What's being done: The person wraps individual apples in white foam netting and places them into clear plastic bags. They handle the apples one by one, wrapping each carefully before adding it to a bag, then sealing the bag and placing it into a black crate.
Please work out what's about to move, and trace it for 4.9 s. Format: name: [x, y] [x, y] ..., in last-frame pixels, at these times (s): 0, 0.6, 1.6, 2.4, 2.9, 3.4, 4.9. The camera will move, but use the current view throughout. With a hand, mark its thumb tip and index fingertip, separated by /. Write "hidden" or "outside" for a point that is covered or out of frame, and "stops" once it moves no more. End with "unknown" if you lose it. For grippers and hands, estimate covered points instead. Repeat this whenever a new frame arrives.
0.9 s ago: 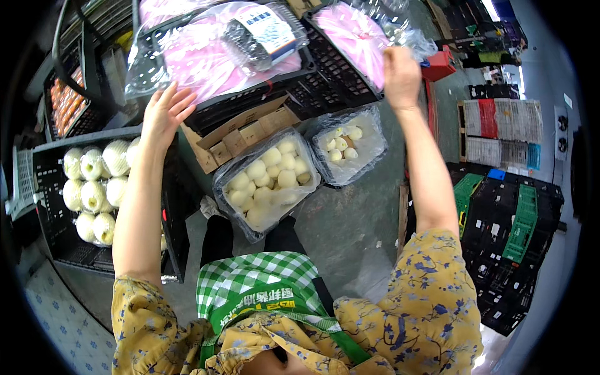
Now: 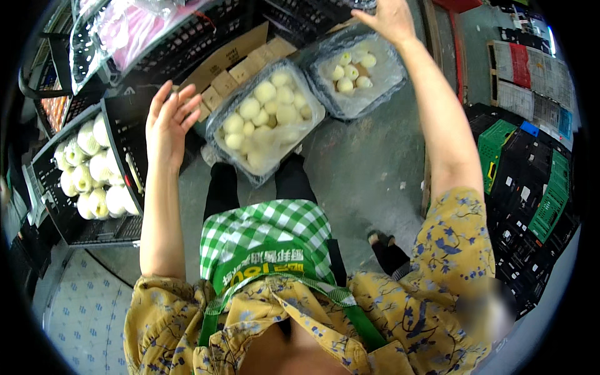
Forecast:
pale yellow apple: [287, 114] [287, 114] [285, 113] [269, 121] [286, 110] [254, 126] [265, 147]
white foam net sleeve: [287, 114] [287, 114] [285, 111] [300, 117] [255, 126] [238, 100] [284, 170]
left hand: [170, 96]/[174, 82] [222, 112]/[221, 103] [275, 133]/[266, 111] [248, 106]/[274, 100] [258, 112]/[272, 103] [227, 120]/[258, 95] [228, 131]/[274, 120]
right hand: [361, 5]/outside [328, 57]/[338, 47] [291, 106]/[286, 107] [308, 106]/[296, 104] [302, 139]/[303, 79] [288, 116]/[294, 100] [312, 102]/[294, 101]

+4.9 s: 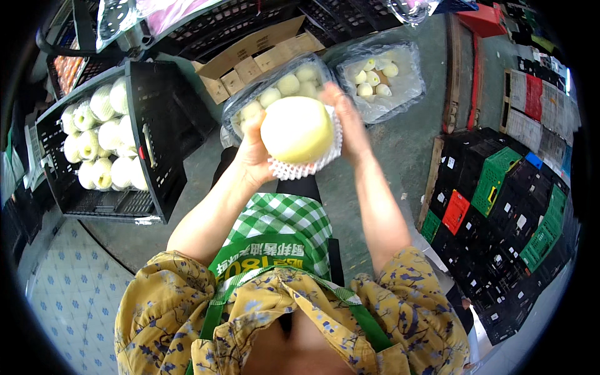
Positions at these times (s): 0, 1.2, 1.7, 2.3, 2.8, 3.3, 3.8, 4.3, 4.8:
clear plastic container: [412, 9] [412, 9] [388, 2] hidden hidden hidden hidden [435, 19] [435, 19]
pale yellow apple: [296, 129] outside outside hidden hidden hidden hidden [441, 11] [441, 11]
white foam net sleeve: [309, 157] outside outside hidden hidden hidden hidden [441, 11] [441, 11]
pale yellow apple: hidden [317, 99] [317, 99] [317, 99] [317, 99] [319, 76] [318, 93] [335, 94] [321, 101]
white foam net sleeve: hidden [317, 99] [317, 99] [317, 99] [317, 99] [318, 75] [334, 86] [313, 79] [329, 120]
left hand: [258, 108]/[304, 106] outside outside [312, 12]/[298, 5] [285, 120]/[282, 116] [307, 108]/[290, 98] [310, 99]/[308, 87] [319, 89]/[327, 83] [296, 89]/[324, 84]
right hand: [343, 95]/[323, 93] outside [397, 6]/outside [355, 67]/[354, 64] [312, 92]/[307, 77] [310, 94]/[306, 90] [342, 88]/[333, 84] [335, 115]/[343, 79] [328, 123]/[345, 78]

